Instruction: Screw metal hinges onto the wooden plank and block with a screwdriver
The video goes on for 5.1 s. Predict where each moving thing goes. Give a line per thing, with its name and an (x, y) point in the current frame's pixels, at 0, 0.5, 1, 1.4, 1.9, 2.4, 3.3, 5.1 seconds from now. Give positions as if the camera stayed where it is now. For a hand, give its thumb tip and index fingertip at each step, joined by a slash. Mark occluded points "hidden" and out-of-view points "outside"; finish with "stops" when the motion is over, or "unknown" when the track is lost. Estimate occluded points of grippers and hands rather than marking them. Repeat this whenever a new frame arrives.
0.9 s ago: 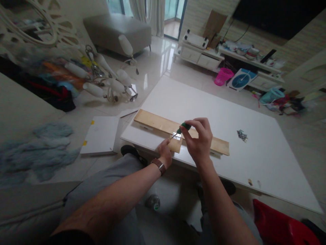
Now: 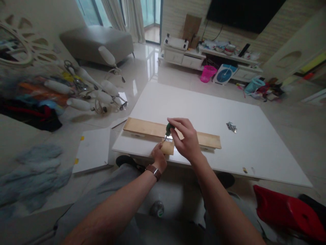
green-handled screwdriver: (169, 130) (169, 132) (169, 133) (170, 133) (170, 133) (170, 133) (169, 133) (172, 185)
right hand: (172, 129)/(165, 122) (171, 129)/(167, 125) (170, 129)/(167, 125) (170, 129)/(168, 126) (171, 129)/(168, 125) (171, 130)/(168, 125) (170, 130)/(167, 124) (156, 193)/(157, 174)

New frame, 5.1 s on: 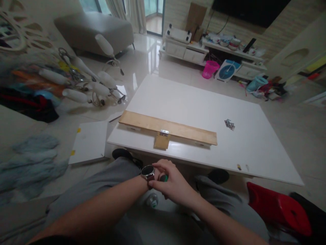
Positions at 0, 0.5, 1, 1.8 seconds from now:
green-handled screwdriver: (165, 178) (163, 175) (180, 157) (197, 172)
right hand: (148, 185)/(150, 167) (147, 181)/(150, 167) (167, 162)/(168, 158) (171, 178)/(169, 174)

